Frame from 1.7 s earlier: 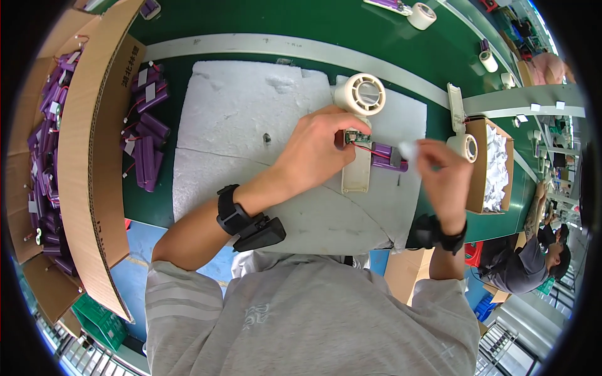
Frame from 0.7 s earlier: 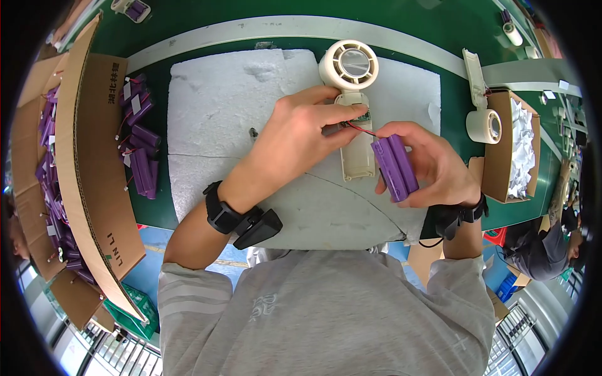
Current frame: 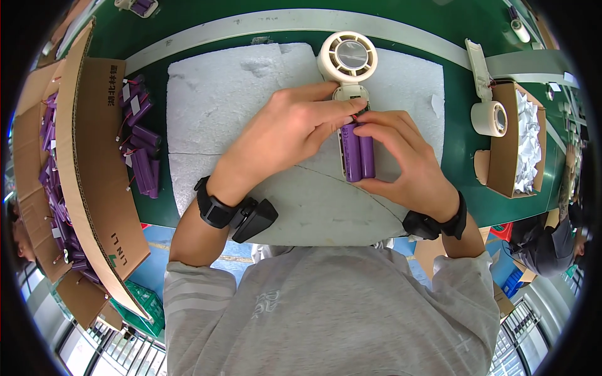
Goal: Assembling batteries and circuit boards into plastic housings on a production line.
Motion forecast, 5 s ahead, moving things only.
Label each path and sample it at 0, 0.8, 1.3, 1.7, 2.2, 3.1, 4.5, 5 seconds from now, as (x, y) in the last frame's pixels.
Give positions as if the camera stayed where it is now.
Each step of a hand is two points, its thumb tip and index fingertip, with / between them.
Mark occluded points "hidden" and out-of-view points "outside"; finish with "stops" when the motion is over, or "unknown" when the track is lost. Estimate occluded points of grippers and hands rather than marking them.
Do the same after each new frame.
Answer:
white plastic fan housing: (351, 94) (346, 93) (348, 93) (349, 92) (351, 95) (513, 27) stops
purple battery pack: (357, 152) (353, 146) (360, 147) (359, 145) (358, 147) (473, 24) stops
white plastic fan housing: hidden hidden hidden hidden hidden outside (353, 91) (352, 103)
left hand: (340, 120)/(362, 100) (345, 134)/(361, 104) (349, 146)/(365, 106) (345, 144)/(362, 105) (347, 144)/(363, 107) (355, 111)/(363, 84) (336, 134)/(344, 109) (355, 124)/(348, 113)
right hand: (361, 179)/(357, 133) (354, 175)/(364, 149) (358, 174)/(377, 155) (357, 172)/(366, 142) (353, 177)/(356, 128) outside (163, 146)/(144, 150) (451, 100)/(445, 4)

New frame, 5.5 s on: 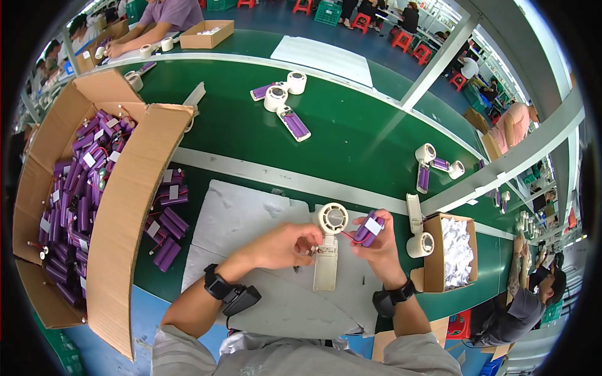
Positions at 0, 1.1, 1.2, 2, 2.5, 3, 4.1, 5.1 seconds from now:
purple battery pack: (370, 229) (359, 249) (353, 256) (337, 268) (339, 264) (336, 269) (340, 262) (340, 255)
small green circuit board: (312, 250) (309, 244) (308, 245) (315, 252) (315, 250) (312, 255) (320, 248) (329, 245)
right hand: (355, 246)/(374, 209) (348, 250)/(351, 243) (339, 258)/(343, 248) (324, 262)/(324, 257) (321, 260)/(321, 256) (321, 262)/(320, 258) (323, 257)/(324, 254) (324, 251)/(330, 237)

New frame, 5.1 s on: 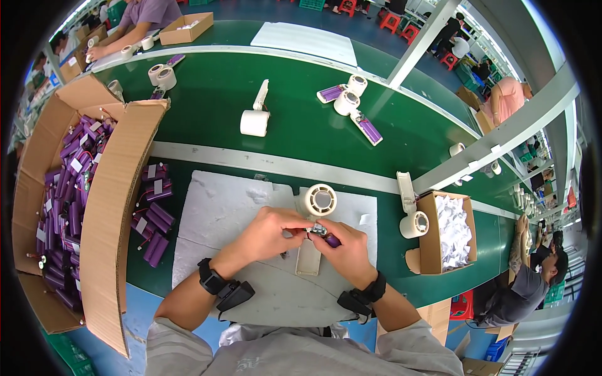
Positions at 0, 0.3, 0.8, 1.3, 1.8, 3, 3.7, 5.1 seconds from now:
purple battery pack: (330, 239) (325, 240) (332, 251) (335, 242) (335, 261) (327, 236) stops
small green circuit board: (318, 229) (312, 231) (316, 231) (312, 231) (313, 232) (305, 221) stops
right hand: (313, 236)/(318, 220) (310, 238)/(315, 219) (319, 237)/(319, 226) (318, 236)/(320, 226) (319, 244)/(326, 224) (336, 243)/(340, 241) (343, 241)/(345, 241) (338, 244)/(343, 240)

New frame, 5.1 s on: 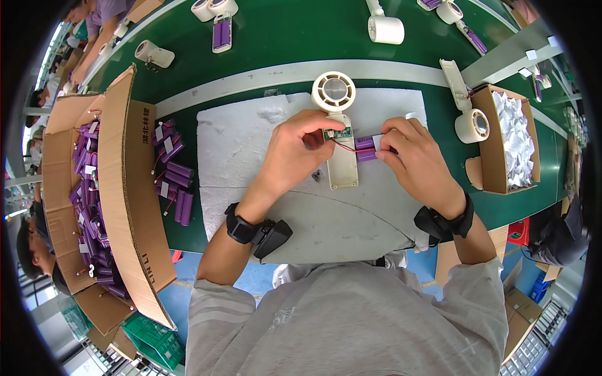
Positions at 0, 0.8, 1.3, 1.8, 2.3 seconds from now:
purple battery pack: (371, 148) (374, 150) (375, 145) (379, 179) (363, 170)
small green circuit board: (338, 133) (339, 134) (337, 131) (342, 137) (351, 142)
left hand: (329, 143)/(341, 126) (331, 144)/(341, 127) (333, 144)/(342, 127) (349, 150)/(354, 133) (344, 149)/(355, 132)
right hand: (384, 154)/(390, 149) (392, 144)/(392, 143) (389, 150)/(386, 117) (393, 208)/(362, 145) (375, 198)/(362, 151)

